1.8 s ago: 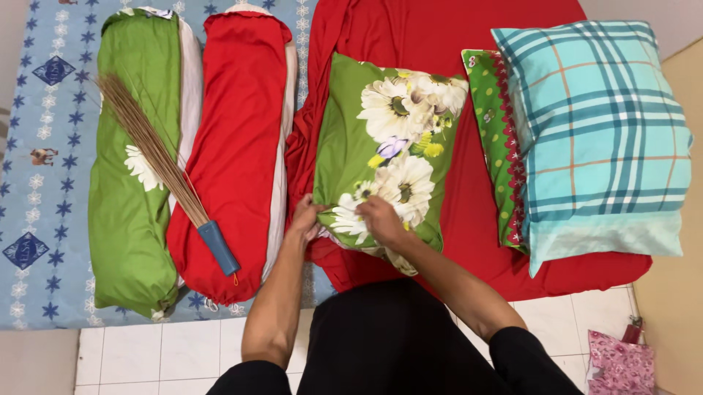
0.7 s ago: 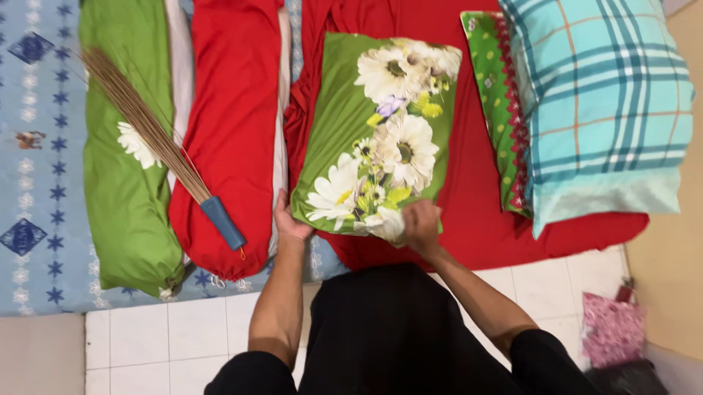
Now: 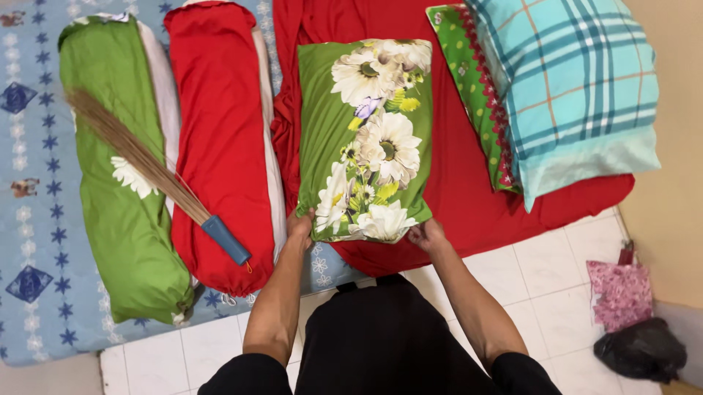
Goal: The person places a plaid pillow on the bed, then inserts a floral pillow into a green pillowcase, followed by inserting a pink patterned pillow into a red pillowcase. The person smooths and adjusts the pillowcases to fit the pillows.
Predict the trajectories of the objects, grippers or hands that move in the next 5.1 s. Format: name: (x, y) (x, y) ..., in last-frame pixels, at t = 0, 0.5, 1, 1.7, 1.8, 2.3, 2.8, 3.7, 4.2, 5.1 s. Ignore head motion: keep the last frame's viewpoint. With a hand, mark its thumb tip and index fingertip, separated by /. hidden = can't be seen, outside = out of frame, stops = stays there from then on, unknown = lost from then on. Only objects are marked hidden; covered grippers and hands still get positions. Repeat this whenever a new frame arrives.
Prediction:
green floral pillow: (365, 140) (355, 142) (353, 145) (359, 140) (359, 134) (385, 77) (398, 100) (404, 111) (412, 114) (400, 119)
left hand: (313, 206)/(310, 201) (266, 206)/(291, 198) (298, 214)/(302, 215) (305, 198)/(310, 187) (302, 186)/(310, 176) (418, 130)/(431, 93) (415, 196)/(428, 175) (360, 182)/(354, 169) (360, 168)/(356, 158) (331, 176)/(344, 184)
right hand: (418, 202)/(411, 208) (420, 228)/(411, 225) (409, 210)/(391, 205) (403, 184)/(429, 183) (399, 184)/(422, 173) (387, 145)/(382, 134) (459, 169)/(448, 170) (461, 168)/(467, 150) (462, 177)/(465, 180) (452, 198)/(458, 198)

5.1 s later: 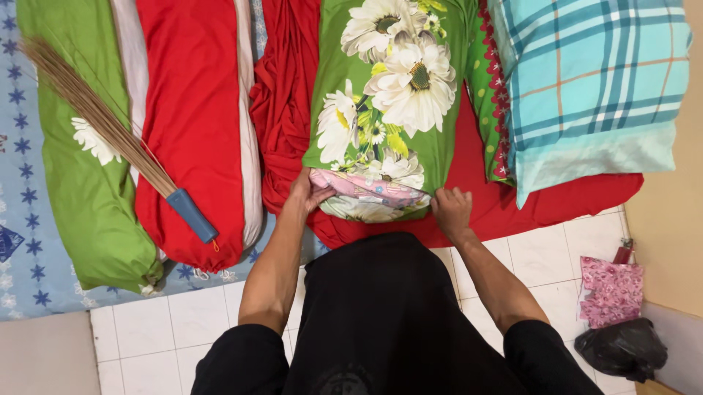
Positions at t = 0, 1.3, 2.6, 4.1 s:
green floral pillow: (384, 104) (387, 101) (410, 122) (444, 175)
left hand: (308, 160)/(322, 170) (307, 167)/(304, 163) (439, 226)/(436, 220) (410, 259)/(402, 236)
right hand: (432, 197)/(438, 198) (452, 182)/(460, 179) (471, 160)/(442, 156) (595, 200)/(570, 183)

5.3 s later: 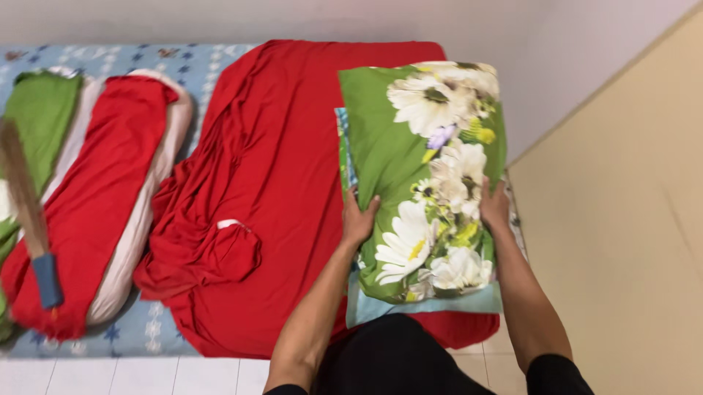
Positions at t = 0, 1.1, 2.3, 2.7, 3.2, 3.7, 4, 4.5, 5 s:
green floral pillow: (426, 178) (445, 155) stops
stick broom with blue handle: (31, 219) (31, 219) (31, 219) (37, 201) (42, 172) (214, 167) (264, 197) (278, 191) (296, 210)
red bolster cover: (93, 197) (93, 197) (93, 197) (93, 197) (93, 197) (93, 197) (93, 197) (93, 197) (92, 183)
white bolster pillow: (143, 214) (143, 214) (143, 214) (143, 214) (143, 214) (143, 214) (143, 214) (143, 214) (137, 197)
left hand: (377, 200)/(357, 186) (197, 383)/(196, 374) (19, 286)/(20, 281) (26, 272)/(31, 271) (20, 264)/(28, 259) (160, 264)/(168, 256) (187, 275)/(197, 261) (51, 259)/(55, 251) outside
right hand: (485, 180)/(492, 182) (280, 281)/(286, 267) (48, 280)/(55, 284) (36, 276)/(50, 280) (30, 269)/(41, 266) (167, 269)/(176, 264) (210, 275)/(214, 273) (188, 266)/(201, 260) (44, 288)/(76, 292)

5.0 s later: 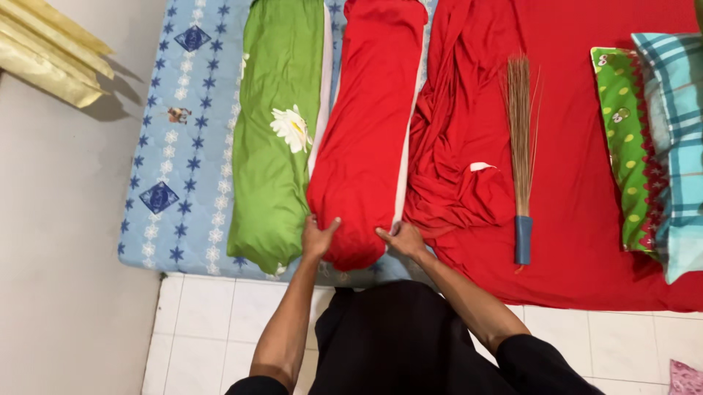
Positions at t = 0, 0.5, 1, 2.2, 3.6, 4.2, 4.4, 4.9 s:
red bolster cover: (366, 132) (367, 137) (369, 157) (362, 240) (383, 97) (390, 88) (390, 89) (368, 127)
white bolster pillow: (404, 148) (406, 146) (407, 178) (405, 262) (421, 111) (425, 104) (422, 109) (378, 103)
left hand: (339, 220)/(312, 215) (336, 216)/(318, 209) (332, 241)/(325, 238) (321, 343)/(321, 336) (348, 149)/(347, 143) (361, 131)/(355, 127) (364, 137)/(353, 132) (338, 210)/(326, 196)
right hand: (377, 234)/(395, 239) (383, 223)/(379, 230) (384, 249)/(382, 254) (386, 351)/(391, 356) (405, 176)/(404, 174) (402, 148)/(410, 145) (394, 157)/(398, 161) (364, 223)/(368, 224)

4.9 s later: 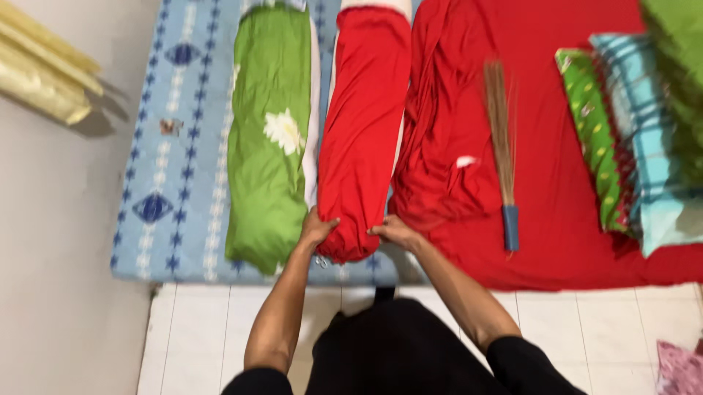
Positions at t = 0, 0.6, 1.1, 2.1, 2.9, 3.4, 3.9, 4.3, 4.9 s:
red bolster cover: (362, 134) (357, 231) (360, 260) (343, 250) (351, 240) (343, 238) (354, 217) (353, 204) (354, 207)
left hand: (339, 217)/(326, 204) (321, 370)/(321, 344) outside/(319, 394) (326, 283)/(320, 279) (350, 234)/(344, 200) (343, 223)/(337, 208) (336, 176)/(333, 175) (330, 152)/(329, 156) (326, 157)/(327, 164)
right hand: (367, 229)/(370, 230) (362, 270)/(366, 267) (382, 263)/(363, 260) (364, 275)/(366, 282) (365, 211)/(368, 200) (371, 207)/(377, 201) (385, 174)/(381, 165) (380, 166)/(373, 167) (405, 178)/(399, 183)

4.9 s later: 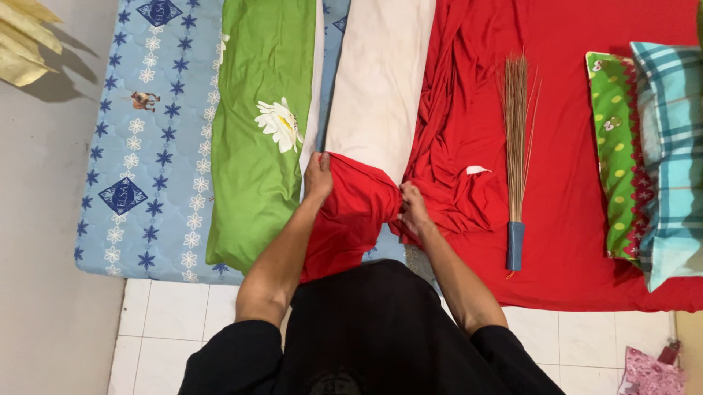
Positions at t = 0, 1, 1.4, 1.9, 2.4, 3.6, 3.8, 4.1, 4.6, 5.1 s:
red bolster cover: (351, 211) (356, 230) (346, 252) (388, 241) (469, 178) outside (501, 47) stops
white bolster pillow: (379, 86) (379, 86) (379, 86) (379, 86) (379, 86) (379, 86) (379, 86) (393, 84) (393, 74) (279, 71)
left hand: (326, 155)/(326, 162) (350, 207)/(343, 201) (370, 218)/(369, 217) (368, 205)/(363, 195) (373, 180)/(366, 168) outside (454, 28)/outside (408, 51)/(363, 38) (377, 19)/(378, 32) (295, 75)/(291, 74)
right hand: (410, 184)/(401, 185) (389, 211)/(372, 224) (377, 226)/(362, 228) (474, 204)/(463, 199) (636, 97)/(639, 81) outside (557, 52)/(568, 24) (443, 141)/(446, 140) (440, 149)/(443, 147) (499, 127)/(459, 129)

